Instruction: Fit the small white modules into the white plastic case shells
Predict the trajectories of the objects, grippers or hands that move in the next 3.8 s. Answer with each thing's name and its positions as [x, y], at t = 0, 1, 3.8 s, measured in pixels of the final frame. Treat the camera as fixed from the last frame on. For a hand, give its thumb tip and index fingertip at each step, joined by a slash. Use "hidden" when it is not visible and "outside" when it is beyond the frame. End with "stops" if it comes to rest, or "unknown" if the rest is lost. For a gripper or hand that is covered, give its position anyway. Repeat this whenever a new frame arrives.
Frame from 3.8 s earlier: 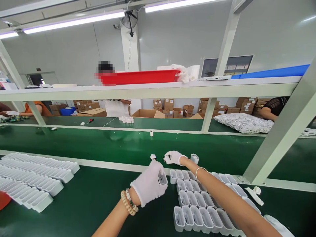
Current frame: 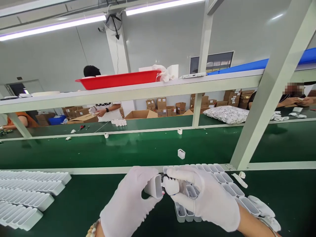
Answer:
white plastic case shell: [155, 186] [155, 187] [204, 156]
small white module: [170, 186] [162, 187] hidden
right hand: [174, 196]/[166, 197] [153, 219]/[163, 168] outside

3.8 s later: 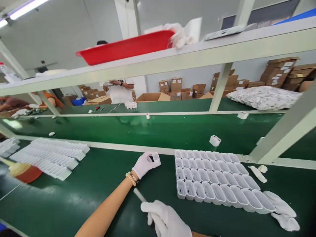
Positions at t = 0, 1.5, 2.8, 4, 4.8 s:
metal tweezers: [144, 201] outside outside outside outside
right hand: [149, 215]/[138, 211] [158, 227]/outside [157, 230]/outside [162, 229]/[173, 233] [164, 235]/outside

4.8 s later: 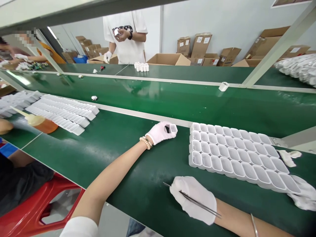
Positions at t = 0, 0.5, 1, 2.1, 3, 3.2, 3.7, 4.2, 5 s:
metal tweezers: [193, 200] [193, 212] [204, 214] [208, 236] [215, 234] [198, 234] [206, 228] outside outside
right hand: [170, 188]/[183, 198] [169, 197]/[182, 212] [176, 206]/[188, 220] [180, 217]/outside [186, 215]/outside [177, 216]/[187, 235] [181, 208]/[192, 226] [179, 230]/outside outside

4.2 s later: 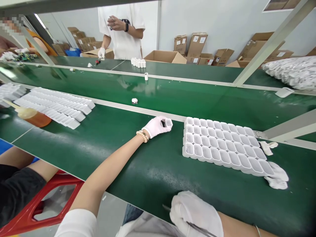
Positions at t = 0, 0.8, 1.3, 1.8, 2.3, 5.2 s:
metal tweezers: [192, 225] [176, 221] [177, 223] [178, 223] [177, 221] hidden
right hand: [172, 213]/[182, 225] [163, 222]/[174, 231] [166, 226]/[180, 235] [169, 227]/[181, 232] [172, 220]/[181, 227] unknown

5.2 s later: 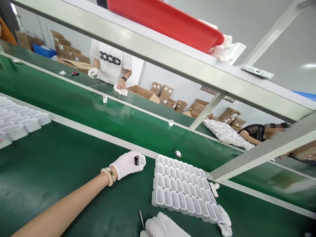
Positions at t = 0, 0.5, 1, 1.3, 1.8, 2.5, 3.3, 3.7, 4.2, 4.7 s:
white plastic case shell: [142, 161] [141, 162] [145, 159] [196, 180] hidden hidden hidden hidden [204, 168] [178, 148]
small white module: [178, 154] [183, 156] [186, 157] [188, 148] [184, 185] [175, 186] [176, 184] [171, 183] hidden hidden
left hand: [142, 169]/[143, 165] [142, 169]/[142, 166] [144, 164]/[144, 159] [153, 170]/[160, 158] [154, 175]/[171, 169] [153, 180]/[168, 179] [156, 184]/[173, 177] [158, 184]/[170, 173] [154, 162]/[155, 156] [140, 161]/[137, 162]

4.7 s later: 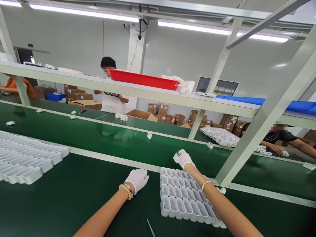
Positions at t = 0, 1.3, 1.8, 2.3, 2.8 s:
white plastic case shell: [177, 157] [192, 166] stops
metal tweezers: [151, 228] outside outside outside outside
right hand: [172, 153]/[174, 153] outside outside outside outside

